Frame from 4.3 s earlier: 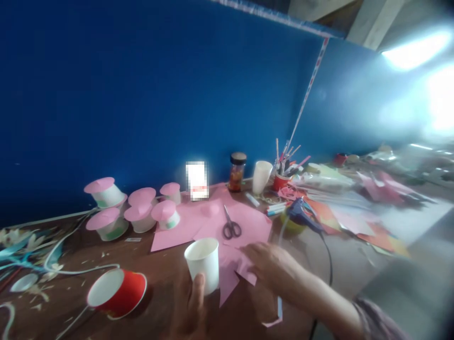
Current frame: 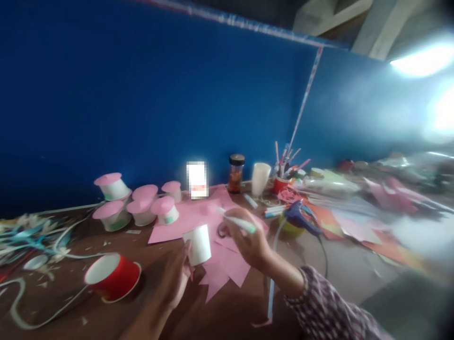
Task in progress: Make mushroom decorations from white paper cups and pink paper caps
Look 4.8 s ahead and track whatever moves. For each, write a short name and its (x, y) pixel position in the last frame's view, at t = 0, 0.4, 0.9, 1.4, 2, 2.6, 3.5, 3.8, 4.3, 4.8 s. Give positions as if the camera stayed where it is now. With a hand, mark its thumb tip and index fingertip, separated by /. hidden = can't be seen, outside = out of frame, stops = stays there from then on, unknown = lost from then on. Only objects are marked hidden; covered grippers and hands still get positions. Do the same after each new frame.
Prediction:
white paper cup: hidden (191, 247) (195, 244) (197, 243) (194, 240) (193, 235) (197, 236) stops
white marker with green end: (238, 222) (230, 232) (240, 232) (227, 238) (224, 241) (233, 242) (229, 241) stops
right hand: (230, 225)/(225, 218) (227, 233)/(220, 232) (233, 232)/(228, 222) (216, 245)/(215, 241) (215, 249)/(212, 242) (225, 243)/(219, 234) (224, 242)/(220, 238) (223, 245)/(219, 242) stops

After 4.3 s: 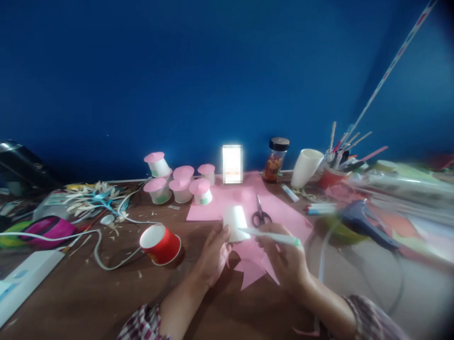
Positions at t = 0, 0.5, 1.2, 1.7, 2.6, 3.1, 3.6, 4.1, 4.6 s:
right hand: (264, 237)/(258, 234) (264, 237)/(258, 234) (263, 236)/(258, 233) (261, 236)/(257, 233) (264, 239)/(261, 234) (265, 238)/(263, 236) (264, 241)/(262, 242) (263, 241)/(261, 243) (264, 239)/(262, 239)

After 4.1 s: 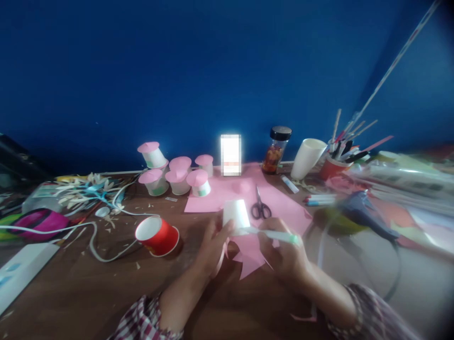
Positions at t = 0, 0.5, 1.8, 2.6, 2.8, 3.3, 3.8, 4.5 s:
right hand: (263, 232)/(261, 235) (265, 230)/(262, 231) (265, 230)/(262, 231) (264, 233)/(265, 241) (265, 231)/(265, 237) (265, 231)/(264, 236) (267, 226)/(266, 226) (265, 227)/(264, 229)

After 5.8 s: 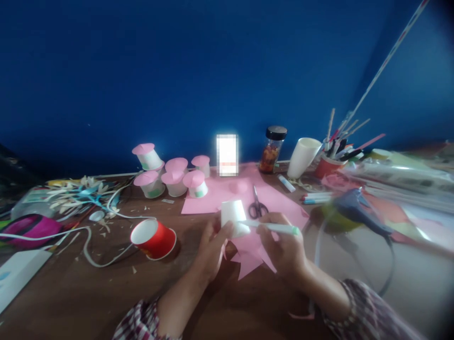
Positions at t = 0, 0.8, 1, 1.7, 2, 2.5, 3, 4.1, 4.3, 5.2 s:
white marker with green end: (270, 227) (271, 224) (271, 224) (273, 221) (274, 220) (274, 220) (274, 220) (272, 223) (272, 224) (270, 236)
left hand: (231, 221)/(227, 207) (230, 220)/(227, 209) (230, 220)/(229, 211) (231, 222)/(232, 209) (230, 221)/(233, 210) (225, 219)/(234, 211) (226, 219)/(237, 211) (225, 217)/(234, 209) (223, 215)/(234, 209) (223, 216)/(236, 213)
right hand: (263, 226)/(261, 227) (265, 222)/(263, 226) (266, 222)/(264, 227) (267, 220)/(266, 225) (268, 219)/(266, 224) (270, 218)/(267, 224) (268, 220)/(267, 225) (267, 222)/(267, 228) (266, 224)/(267, 229) (261, 236)/(259, 233)

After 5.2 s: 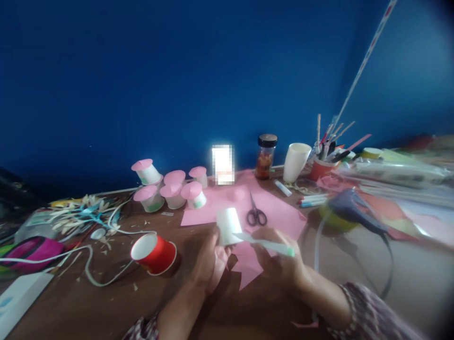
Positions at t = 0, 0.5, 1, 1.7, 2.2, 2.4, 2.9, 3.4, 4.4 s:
white marker with green end: (265, 243) (262, 241) (267, 235) stops

